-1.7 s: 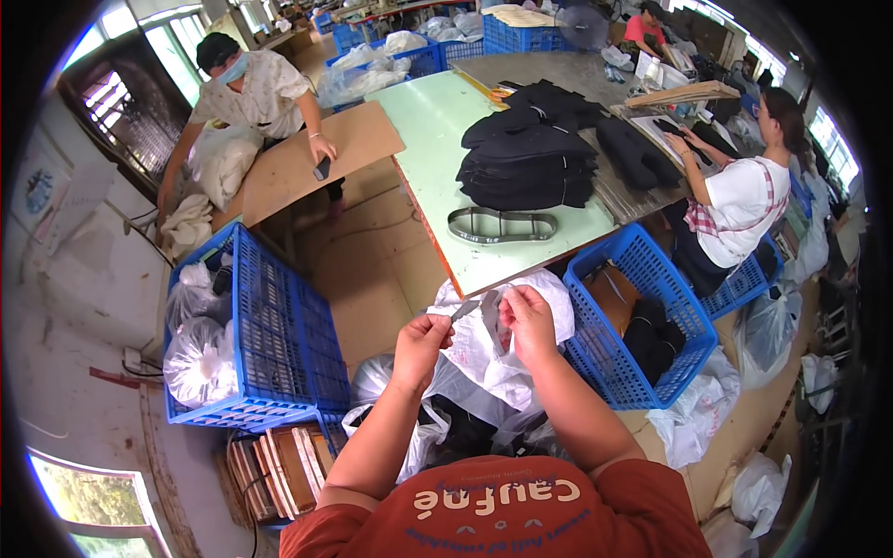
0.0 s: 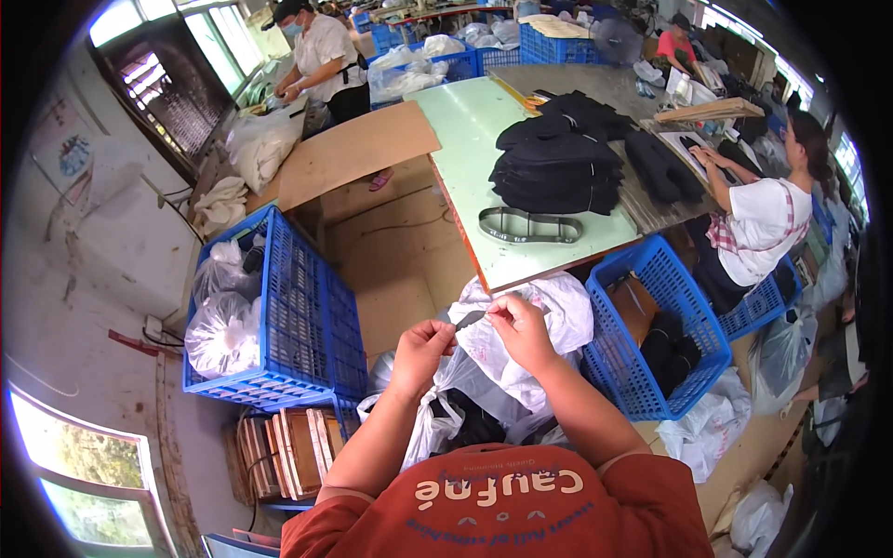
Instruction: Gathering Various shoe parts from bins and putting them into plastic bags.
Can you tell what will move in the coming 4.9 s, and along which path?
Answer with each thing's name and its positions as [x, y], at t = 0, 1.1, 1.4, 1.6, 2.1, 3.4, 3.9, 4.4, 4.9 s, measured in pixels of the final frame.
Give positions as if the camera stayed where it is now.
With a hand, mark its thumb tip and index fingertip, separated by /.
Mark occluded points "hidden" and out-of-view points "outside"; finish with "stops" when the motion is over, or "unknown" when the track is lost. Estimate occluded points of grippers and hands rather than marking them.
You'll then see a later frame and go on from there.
small gray oblong strip: [469, 319] [462, 330] [433, 357] [447, 362] [487, 370] [567, 264] [485, 217] [409, 181] [365, 192]
left hand: [449, 328]/[452, 336] [442, 339]/[444, 343] [417, 365]/[417, 367] [430, 373]/[430, 371] [464, 374]/[466, 377] [539, 269]/[541, 266] [566, 298]/[568, 301] [391, 198]/[393, 203] [358, 209]/[364, 214]
right hand: [488, 317]/[492, 313] [564, 357]/[565, 363] [615, 438]/[617, 435] [619, 459]/[621, 457] [538, 425]/[540, 425] [577, 377]/[577, 347] [578, 359]/[586, 327] [528, 428]/[518, 409] [482, 416]/[461, 391]

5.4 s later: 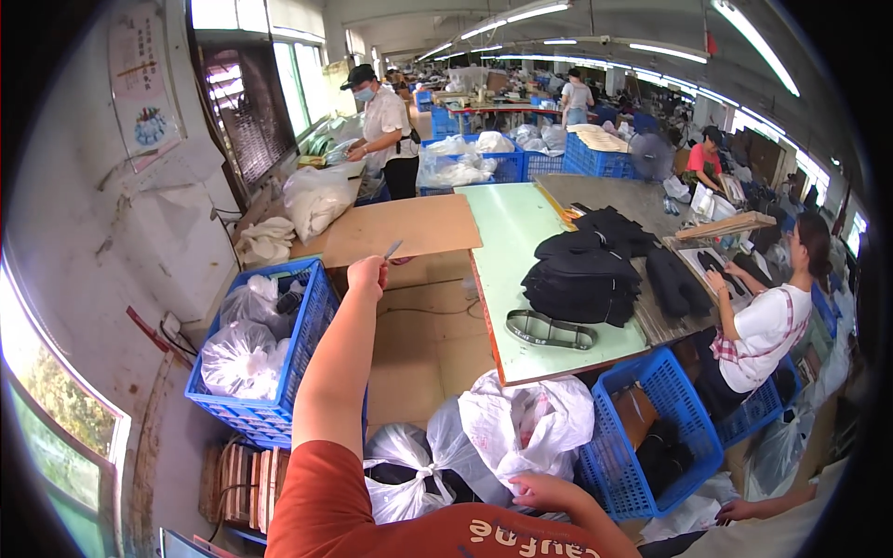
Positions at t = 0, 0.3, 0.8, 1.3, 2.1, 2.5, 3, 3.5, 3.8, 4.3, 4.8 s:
small gray oblong strip: [392, 250] [374, 230] [375, 275] [301, 393] [446, 325] [563, 407] [634, 468] [651, 516] [675, 557] outside outside
black fabric shoe piece: hidden hidden [402, 181] [412, 205] [421, 312] [577, 429] [659, 509] outside outside hidden hidden
left hand: [378, 258]/[379, 258] [363, 239]/[367, 233] [359, 285]/[363, 286] [289, 402]/[290, 400] [417, 334]/[419, 329] [545, 404]/[548, 403] [617, 471]/[621, 471] [633, 518]/[637, 517] [658, 557]/outside outside outside
right hand: [514, 504]/[509, 484] [511, 500]/[510, 483] [452, 256]/[447, 261] [431, 205]/[433, 210] [472, 339]/[463, 336] [576, 418]/[563, 410] [642, 481]/[632, 470] [657, 530]/[651, 517] outside/[675, 554] outside outside

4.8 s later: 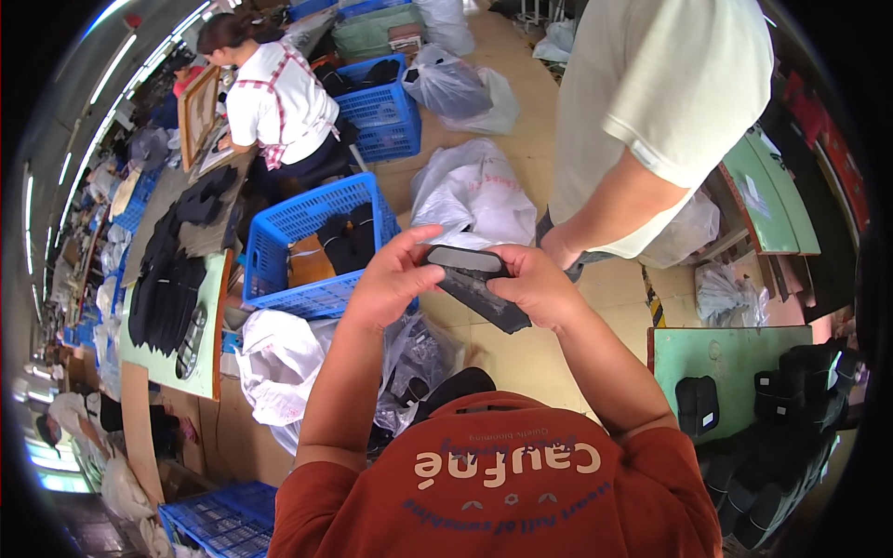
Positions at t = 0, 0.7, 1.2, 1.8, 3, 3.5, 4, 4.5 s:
small gray oblong strip: [465, 259] [485, 131] [514, 88] [552, 56] [556, 18] [525, 10] outside outside
black fabric shoe piece: [481, 292] [486, 128] [521, 81] [566, 50] [564, 14] [535, 7] outside outside
left hand: [435, 268]/[442, 233] [463, 161]/[466, 156] [497, 127]/[497, 118] [537, 78]/[537, 76] [546, 30]/[540, 25] [518, 26]/[515, 24] [489, 14]/[486, 13] [464, 11]/[464, 12]
right hand: [489, 289]/[469, 270] [504, 176]/[494, 156] [529, 128]/[516, 113] [563, 84]/[545, 80] [563, 40]/[553, 35] [538, 25]/[530, 25] [508, 13]/[499, 14] [481, 8]/[476, 10]

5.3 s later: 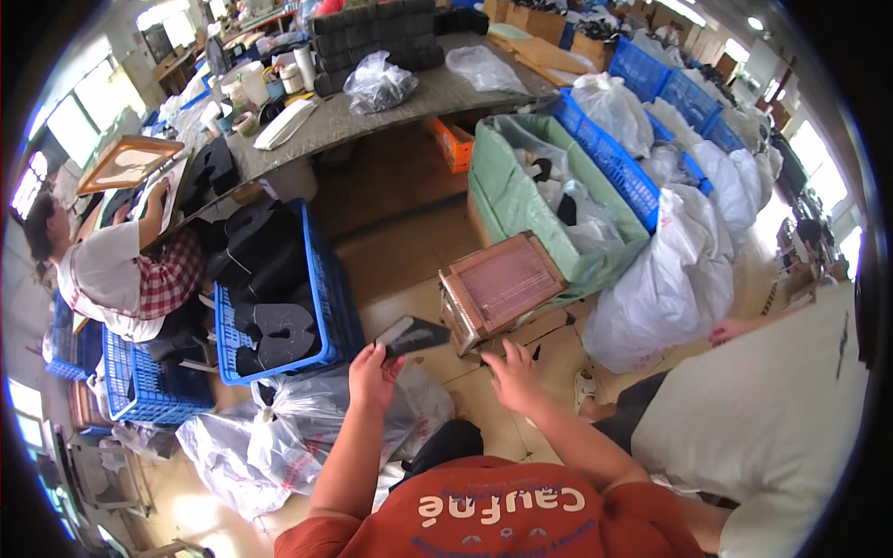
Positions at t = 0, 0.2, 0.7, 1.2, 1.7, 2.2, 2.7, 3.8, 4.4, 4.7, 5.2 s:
small gray oblong strip: [395, 332] [385, 272] [319, 222] [362, 118] [428, 92] stops
black fabric shoe piece: [417, 336] [404, 280] [343, 226] [375, 133] [440, 95] stops
stool with reddish-brown seat: [505, 283] [505, 283] [502, 282] [503, 253] [503, 219] [502, 180] stops
clear plastic bag of dark parts: hidden hidden [374, 94] [374, 94] [374, 94] [377, 93] [385, 98] [355, 114] [356, 109] [364, 107] [355, 108]
left hand: [380, 344]/[386, 339] [368, 295]/[373, 289] [312, 248]/[307, 237] [352, 141]/[356, 138] [423, 110]/[426, 105] [367, 94]/[367, 84] [364, 105]/[359, 104] [347, 116]/[350, 112] stops
right hand: [493, 378]/[484, 353] [446, 301]/[426, 277] [513, 318]/[514, 304] [434, 179]/[431, 194] [459, 100]/[452, 90] [392, 88]/[392, 79] [359, 109]/[359, 104] [362, 113]/[362, 111] [356, 109]/[358, 104] stops

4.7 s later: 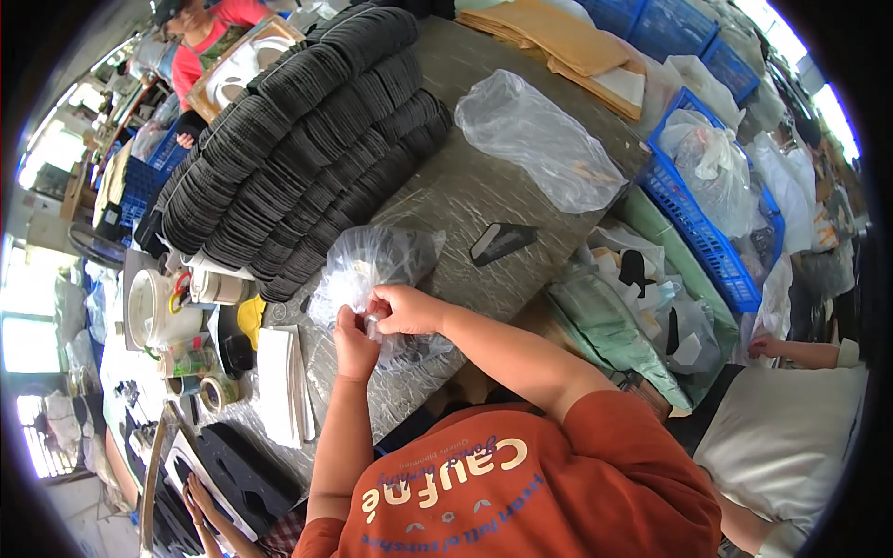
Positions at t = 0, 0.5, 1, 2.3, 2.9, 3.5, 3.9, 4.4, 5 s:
clear plastic bag of gray and beige parts: [380, 262] [382, 264] [378, 262] [373, 253] [380, 302] [374, 320] [380, 318] [397, 300] [402, 309]
clear plastic bag of dark parts: [407, 347] [391, 352] [381, 348] [284, 373] [295, 406] stops
left hand: [371, 324]/[360, 323] [365, 325]/[358, 324] [361, 321]/[358, 308] [342, 349]/[314, 324] [363, 332]/[359, 312] [317, 342]/[316, 320] [376, 353]/[383, 332] [405, 288]/[398, 280] [391, 344]/[375, 330]
right hand: [381, 327]/[372, 315] [373, 326]/[367, 311] [375, 315]/[372, 309] [384, 219]/[384, 219] [369, 328]/[365, 308] [419, 342]/[409, 335] [431, 319]/[433, 317] [436, 342]/[441, 334] [431, 311]/[400, 294]

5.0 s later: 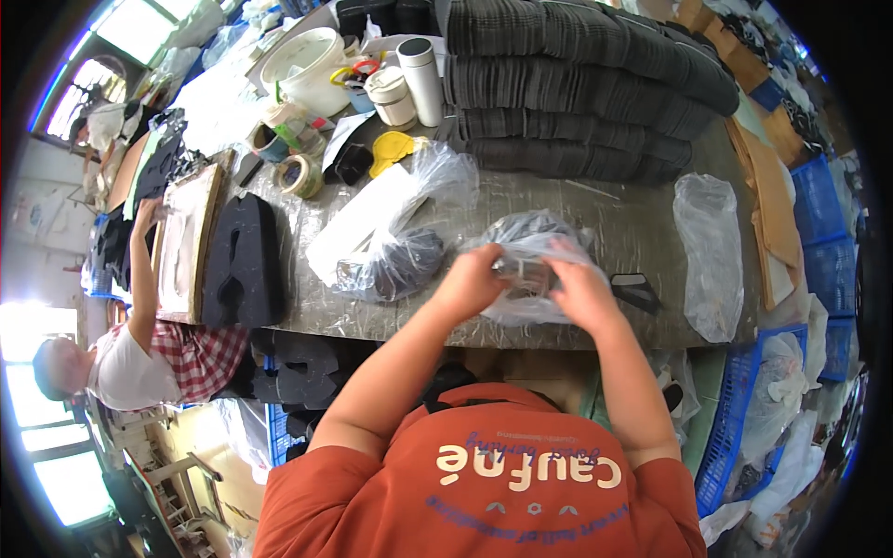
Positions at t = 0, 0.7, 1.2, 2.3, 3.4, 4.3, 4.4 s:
clear plastic bag of gray and beige parts: [533, 265] [550, 284] [557, 280] [547, 254] [571, 260] [593, 261] [593, 261]
clear plastic bag of dark parts: [392, 259] [392, 259] [392, 259] [392, 259] [392, 259] [421, 233] [435, 221]
left hand: [503, 282]/[501, 259] [498, 277]/[489, 278] [508, 262]/[508, 218] [494, 279]/[499, 261] [477, 213]/[485, 205] [412, 189]/[419, 168] [413, 201]/[424, 175]
right hand: [555, 289]/[548, 254] [555, 329]/[547, 270] [592, 261]/[570, 252] [520, 297]/[536, 282] [592, 205]/[578, 225] [486, 161]/[498, 148] [466, 195]/[481, 186]

